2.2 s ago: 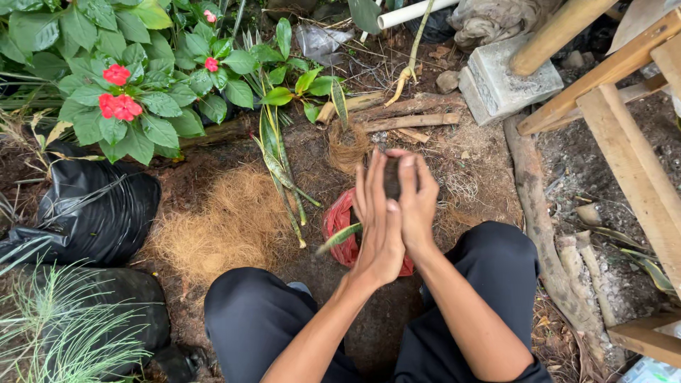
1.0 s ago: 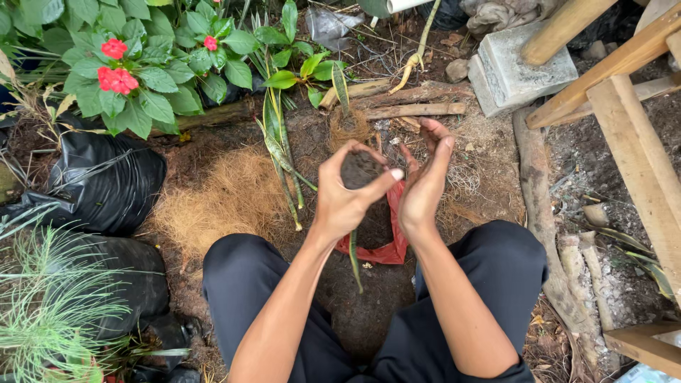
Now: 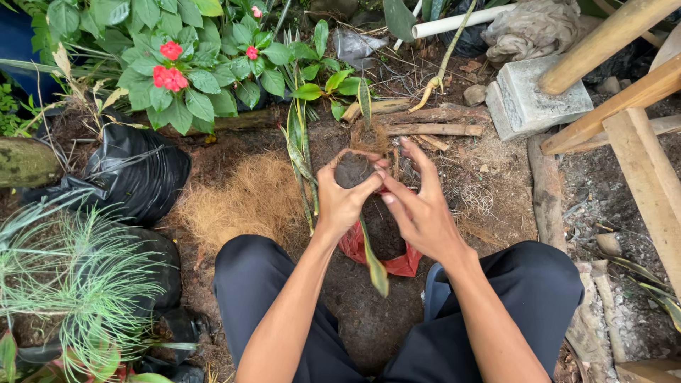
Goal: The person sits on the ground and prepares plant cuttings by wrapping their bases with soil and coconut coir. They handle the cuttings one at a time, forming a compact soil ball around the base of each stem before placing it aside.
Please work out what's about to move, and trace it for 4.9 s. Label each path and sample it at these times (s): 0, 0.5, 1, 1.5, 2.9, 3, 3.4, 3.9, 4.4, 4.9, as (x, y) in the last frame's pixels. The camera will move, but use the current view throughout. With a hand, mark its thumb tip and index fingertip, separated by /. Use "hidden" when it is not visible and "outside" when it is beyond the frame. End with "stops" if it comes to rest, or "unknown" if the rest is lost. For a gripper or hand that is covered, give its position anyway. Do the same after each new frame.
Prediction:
soil ball with snake plant cutting: (353, 172) (351, 164) (359, 167) (349, 167) (401, 191) (400, 190) (398, 198) (376, 180) (372, 196) (370, 171)
left hand: (382, 173)/(379, 157) (377, 161)/(364, 151) (381, 164)/(371, 153) (361, 150)/(358, 145) (359, 166)/(365, 135) (347, 160)/(363, 134) (430, 204)/(412, 183) (362, 153)/(375, 160) (369, 165)/(385, 173) (340, 147)/(372, 145)
right hand: (386, 197)/(382, 175) (412, 165)/(401, 145) (368, 196)/(378, 152) (374, 188)/(398, 141) (431, 154)/(398, 173) (431, 157)/(397, 173) (452, 169)/(440, 148) (396, 164)/(389, 147) (399, 173)/(406, 142) (364, 180)/(382, 150)

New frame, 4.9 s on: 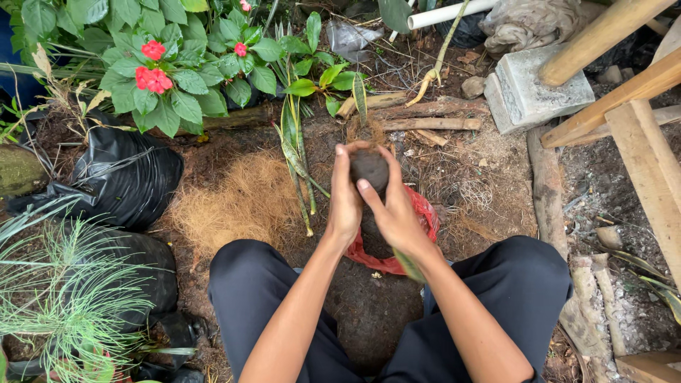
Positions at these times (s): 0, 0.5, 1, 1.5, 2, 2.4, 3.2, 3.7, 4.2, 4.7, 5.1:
soil ball with snake plant cutting: (368, 171) (391, 178) (387, 189) (385, 191) (373, 169) (358, 175) (378, 193) (388, 194) (389, 193) (387, 194) (386, 199)
left hand: (336, 148)/(369, 144) (332, 145)/(355, 134) (353, 155)/(375, 132) (368, 171)/(391, 173) (375, 169)/(370, 141) (377, 167)/(370, 151) (402, 181)/(396, 177) (412, 188)/(399, 165) (406, 192)/(396, 170) (387, 184)/(387, 155) (382, 184)/(391, 170)
right hand: (361, 182)/(380, 148) (389, 171)/(387, 155) (385, 173)/(379, 169) (417, 160)/(418, 140) (379, 179)/(389, 147) (377, 185)/(386, 149) (409, 180)/(389, 159) (423, 169)/(396, 158) (421, 169)/(398, 160) (422, 163)/(398, 152) (416, 167)/(394, 157)

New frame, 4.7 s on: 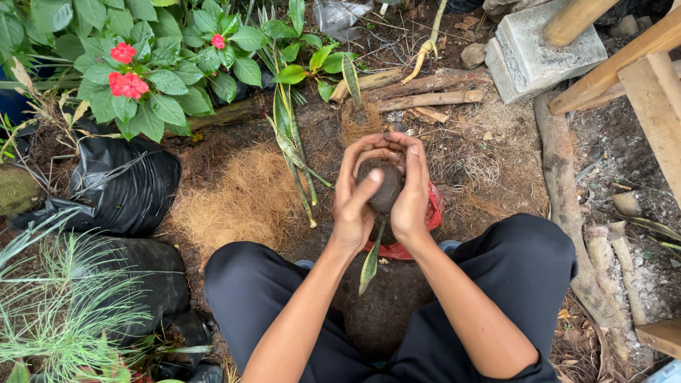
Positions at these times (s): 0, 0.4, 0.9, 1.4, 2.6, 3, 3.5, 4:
soil ball with snake plant cutting: (380, 185) (380, 190) (381, 193) (378, 186) (404, 196) (375, 179) (394, 191) (393, 207)
left hand: (378, 176)/(377, 144) (374, 175)/(383, 159) (364, 159)/(380, 173) (356, 165)/(377, 143) (433, 206)/(413, 177) (397, 174)/(382, 148) (414, 189)/(403, 169) (382, 174)/(402, 203)
right hand: (415, 149)/(390, 139) (409, 154)/(385, 145) (411, 155)/(385, 145) (412, 153)/(387, 143) (447, 157)/(411, 149) (434, 146)/(407, 139) (430, 158)/(400, 136) (436, 157)/(396, 154)

